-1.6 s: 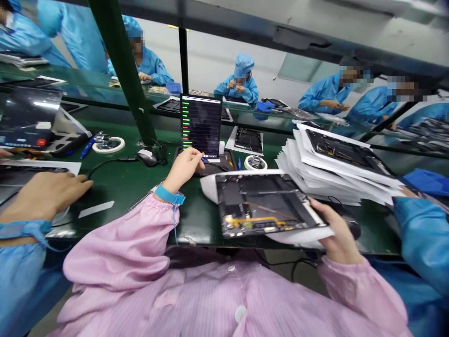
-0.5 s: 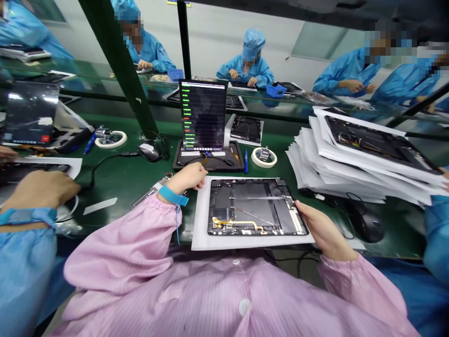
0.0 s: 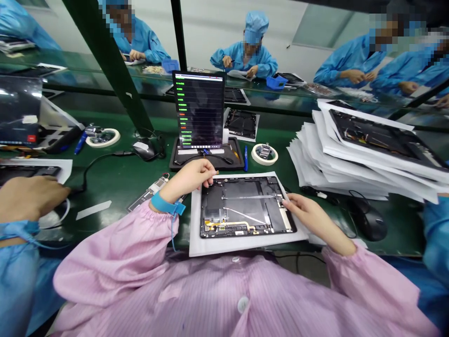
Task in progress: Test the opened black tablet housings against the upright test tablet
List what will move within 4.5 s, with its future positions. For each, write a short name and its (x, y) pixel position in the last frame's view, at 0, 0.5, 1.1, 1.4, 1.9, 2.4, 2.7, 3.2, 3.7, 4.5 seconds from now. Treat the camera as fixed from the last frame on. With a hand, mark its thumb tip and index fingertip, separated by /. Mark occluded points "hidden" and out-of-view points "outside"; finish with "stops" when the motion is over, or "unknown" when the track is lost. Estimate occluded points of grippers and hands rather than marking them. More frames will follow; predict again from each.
opened black tablet housing on white foam sheet: (246, 206) (241, 210) (241, 210) (241, 210) (241, 209) (238, 211) (238, 211) (238, 211) (241, 211) (241, 215)
orange flex ribbon cable: (209, 174) (216, 196) (218, 198) (218, 198) (221, 199) (215, 201) (208, 194) stops
black test cable with plug: (295, 197) (295, 197) (295, 197) (295, 197) hidden hidden hidden hidden (289, 197) (286, 214)
left hand: (216, 173)/(214, 175) (220, 194)/(221, 197) (219, 197)/(223, 201) (219, 198)/(223, 201) (224, 199)/(224, 202) (222, 200)/(221, 202) (217, 173)/(217, 167) (216, 139)/(211, 123) (249, 182)/(244, 182) (254, 183)/(246, 186)
right hand: (282, 200)/(282, 198) (225, 198)/(227, 198) (227, 199)/(229, 199) (227, 199)/(229, 198) (245, 189)/(246, 184) (273, 198)/(280, 206) (272, 197)/(281, 206) (276, 199)/(281, 208) (298, 199)/(297, 198) (294, 211)/(287, 212)

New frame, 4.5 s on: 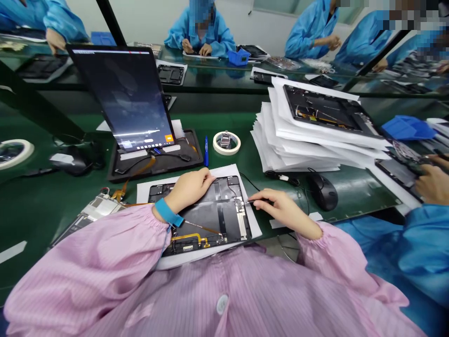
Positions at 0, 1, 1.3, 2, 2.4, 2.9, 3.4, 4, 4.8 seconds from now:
black test cable with plug: (253, 201) (243, 197) (245, 200) (248, 200) (246, 201) (247, 198) stops
left hand: (214, 177)/(208, 181) (214, 174)/(208, 179) (214, 176)/(207, 181) (213, 177)/(205, 184) (213, 176)/(205, 184) (163, 140)/(164, 147) (127, 140)/(120, 136) (137, 142)/(128, 120) (149, 130)/(147, 110)
right hand: (255, 200)/(250, 201) (248, 203)/(242, 202) (246, 203)/(241, 199) (250, 201)/(245, 199) (247, 202)/(242, 201) (248, 199)/(245, 197) stops

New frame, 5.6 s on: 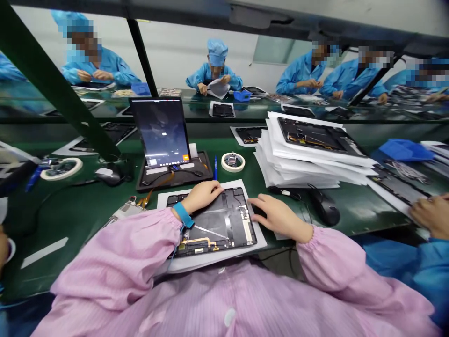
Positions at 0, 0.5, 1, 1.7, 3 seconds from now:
right hand: (252, 212)/(248, 202) (248, 178)/(246, 168) (255, 203)/(251, 204) (248, 209)/(249, 214) (249, 214)/(247, 198)

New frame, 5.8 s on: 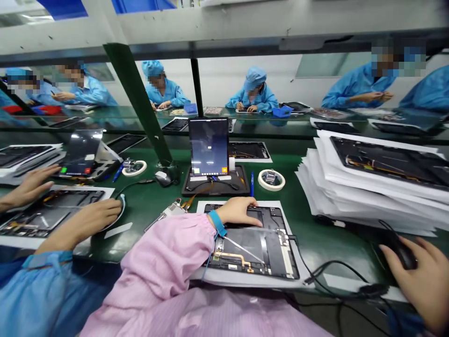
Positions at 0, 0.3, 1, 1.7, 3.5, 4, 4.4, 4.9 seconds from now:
blue pen: (252, 184) (252, 184) (252, 184) (252, 184) (252, 184) (252, 184) (269, 192) (313, 212)
left hand: (264, 228)/(259, 209) (265, 219)/(259, 211) (263, 217)/(255, 212) (263, 218)/(255, 213) (265, 218)/(258, 211) (266, 215)/(261, 208) (190, 167)/(190, 161) (206, 171)/(200, 169)

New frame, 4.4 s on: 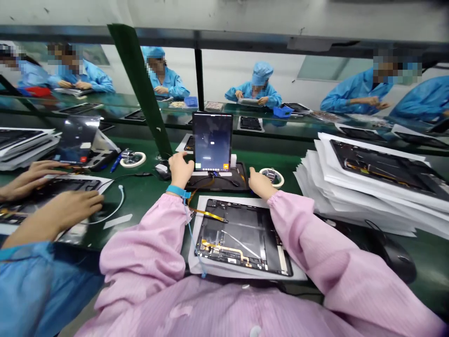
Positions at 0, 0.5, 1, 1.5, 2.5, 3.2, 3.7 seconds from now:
orange flex ribbon cable: (212, 216) (212, 216) (222, 223) (221, 222) (222, 221) (222, 219) (222, 191)
blue pen: (271, 190) (313, 209) (308, 228) (306, 225) (250, 184) stops
left hand: (191, 161)/(191, 156) (207, 166)/(201, 164) (229, 225)/(221, 220) (221, 218)/(218, 222) (222, 219)/(221, 223) (224, 219)/(224, 221) (227, 190)/(224, 193)
right hand: (251, 179)/(250, 172) (291, 198)/(288, 205) (283, 221)/(288, 221) (281, 220)/(285, 225) (270, 174)/(270, 172) (253, 196)/(254, 188) (245, 206)/(250, 199)

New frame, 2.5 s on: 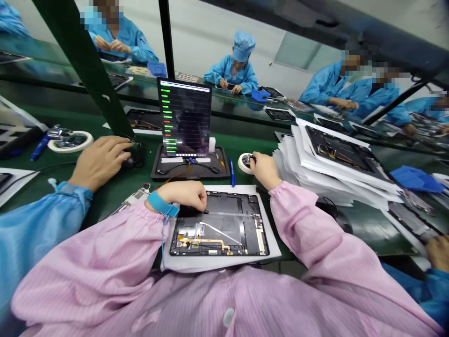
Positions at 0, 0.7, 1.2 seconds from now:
orange flex ribbon cable: (202, 211) (202, 209) (201, 178)
left hand: (202, 210)/(201, 213) (204, 209)/(204, 211) (207, 178)/(203, 181)
right hand: (252, 159)/(251, 157) (234, 182)/(235, 173) (226, 193)/(231, 185)

